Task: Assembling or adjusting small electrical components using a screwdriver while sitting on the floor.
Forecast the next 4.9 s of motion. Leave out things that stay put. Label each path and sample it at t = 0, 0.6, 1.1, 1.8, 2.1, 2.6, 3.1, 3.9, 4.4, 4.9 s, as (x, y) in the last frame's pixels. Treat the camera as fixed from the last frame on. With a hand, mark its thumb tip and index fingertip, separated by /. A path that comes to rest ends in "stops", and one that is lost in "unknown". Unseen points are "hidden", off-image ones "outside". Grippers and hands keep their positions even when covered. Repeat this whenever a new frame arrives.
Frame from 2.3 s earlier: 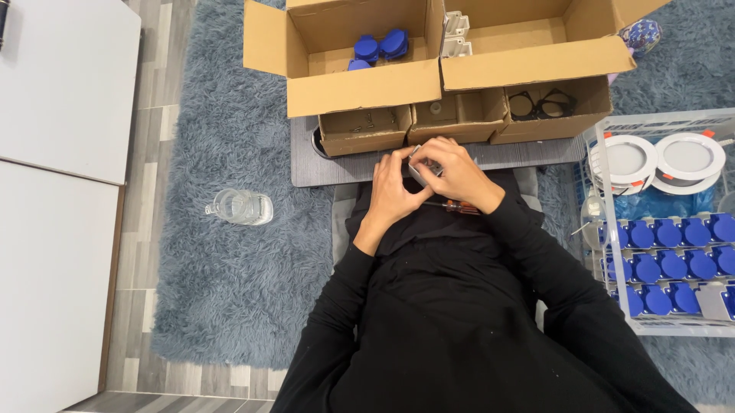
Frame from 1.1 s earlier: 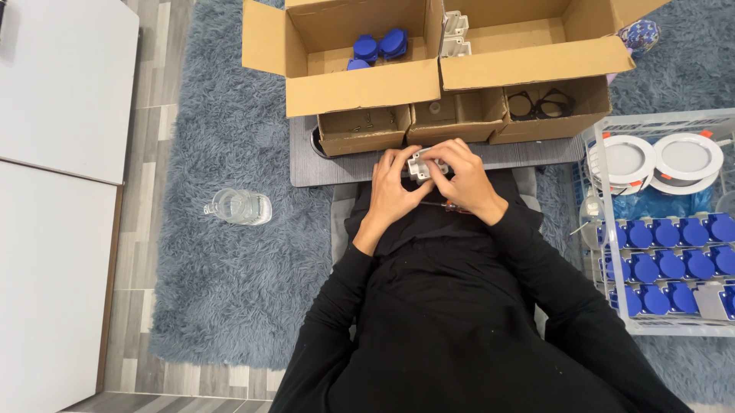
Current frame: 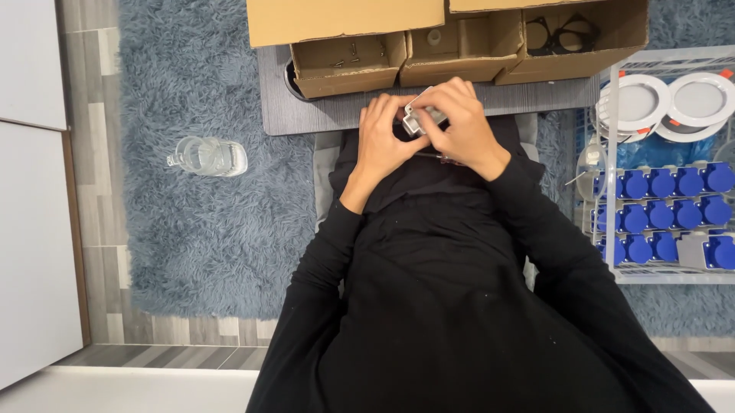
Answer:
left hand: (436, 137)/(416, 101) (433, 139)/(410, 112) (433, 138)/(409, 113) (435, 138)/(409, 114) (435, 139)/(409, 115) (434, 140)/(408, 117) (435, 140)/(409, 114) (433, 147)/(418, 90) (432, 136)/(416, 95) (426, 136)/(410, 93)
right hand: (418, 106)/(414, 105) (414, 113)/(410, 113) (413, 113)/(409, 112) (411, 112)/(406, 112) (411, 113)/(406, 112) (411, 116)/(407, 115) (413, 114)/(409, 112) (457, 106)/(455, 100) (453, 98)/(451, 92) (421, 104)/(417, 99)

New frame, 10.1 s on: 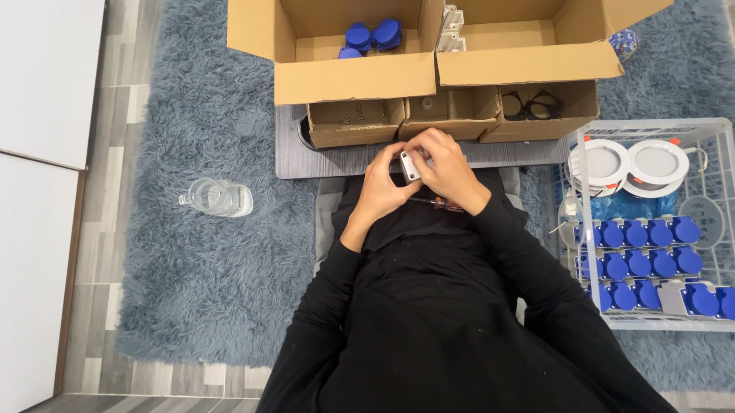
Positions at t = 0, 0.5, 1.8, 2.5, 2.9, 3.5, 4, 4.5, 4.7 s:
white plastic socket housing: (411, 165) (412, 165) (419, 162) (419, 166) (416, 165) (367, 164) (397, 179) (420, 179) (418, 184)
left hand: (421, 184)/(408, 146) (424, 183)/(409, 146) (428, 184)/(412, 147) (428, 188)/(412, 151) (423, 180)/(408, 141) (357, 168)/(360, 141) (387, 181)/(384, 158) (418, 206)/(403, 156) (404, 187)/(406, 159)
right hand: (412, 153)/(408, 151) (414, 152)/(408, 151) (437, 164)/(431, 166) (443, 162)/(437, 159) (449, 150)/(446, 144) (444, 163)/(441, 149) (424, 168)/(417, 152) (426, 196)/(423, 155) (424, 203)/(420, 158)

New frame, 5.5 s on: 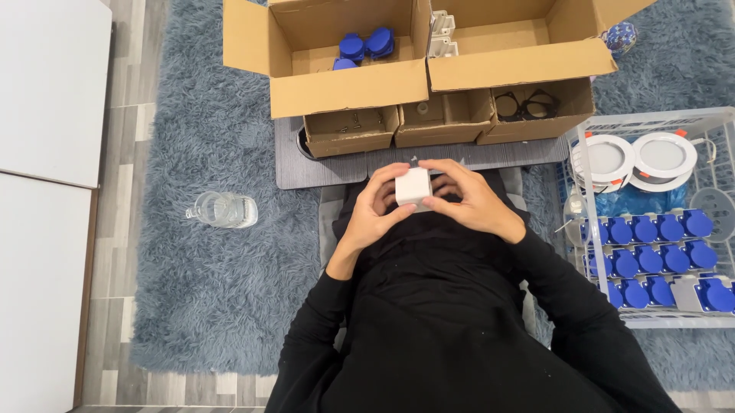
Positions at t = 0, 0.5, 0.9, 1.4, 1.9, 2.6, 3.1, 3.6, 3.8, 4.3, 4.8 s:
white plastic socket housing: (413, 187) (415, 187) (414, 190) (416, 185) (469, 47) (472, 26) stops
white socket with blue cap: (703, 295) (703, 295) (703, 295) (703, 295) (703, 295) (703, 295) (703, 295) (703, 295) (695, 294) (682, 220) (458, 192)
left hand: (417, 209)/(408, 170) (414, 206)/(405, 165) (419, 212)/(411, 172) (422, 212)/(408, 167) (415, 200)/(404, 169) (413, 199)/(406, 173) (413, 200)/(406, 178) (415, 202)/(407, 180) (414, 201)/(408, 179) (417, 200)/(411, 181) (442, 221)/(438, 183)
right hand: (426, 202)/(422, 163) (425, 204)/(422, 165) (423, 216)/(421, 164) (428, 204)/(422, 157) (481, 71)/(487, 16) (470, 28)/(492, 12) (661, 131)/(687, 112) (663, 283)/(699, 273) (673, 291)/(705, 278) (647, 223)/(685, 206) (437, 216)/(444, 184)

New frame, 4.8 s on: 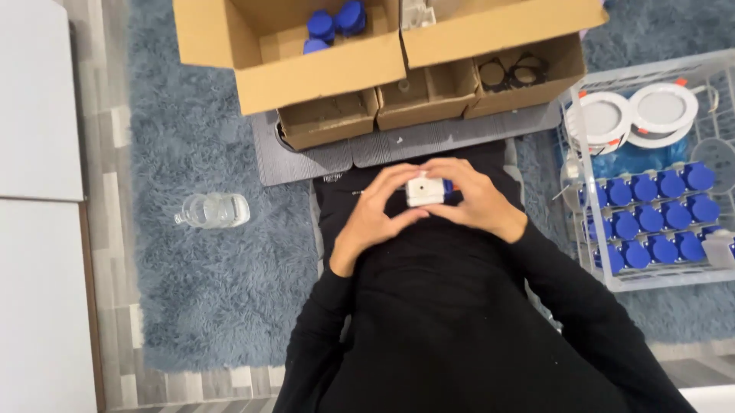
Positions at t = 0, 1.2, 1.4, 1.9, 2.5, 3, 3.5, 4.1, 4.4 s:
white socket with blue cap: (431, 190) (391, 157) (392, 158) (394, 158) stops
small translucent plastic plug: hidden hidden hidden (386, 153) (384, 157) (384, 157) (384, 157) (416, 108) (435, 79)
left hand: (428, 213)/(420, 174) (384, 164)/(387, 142) (386, 159)/(390, 142) (397, 155)/(386, 149) (395, 158)/(386, 151) (390, 161)/(389, 147) (387, 162)/(392, 145) (419, 106)/(407, 104) (414, 159)/(405, 149)
right hand: (424, 206)/(427, 173) (452, 164)/(456, 139) (437, 163)/(436, 141) (396, 172)/(399, 136) stops

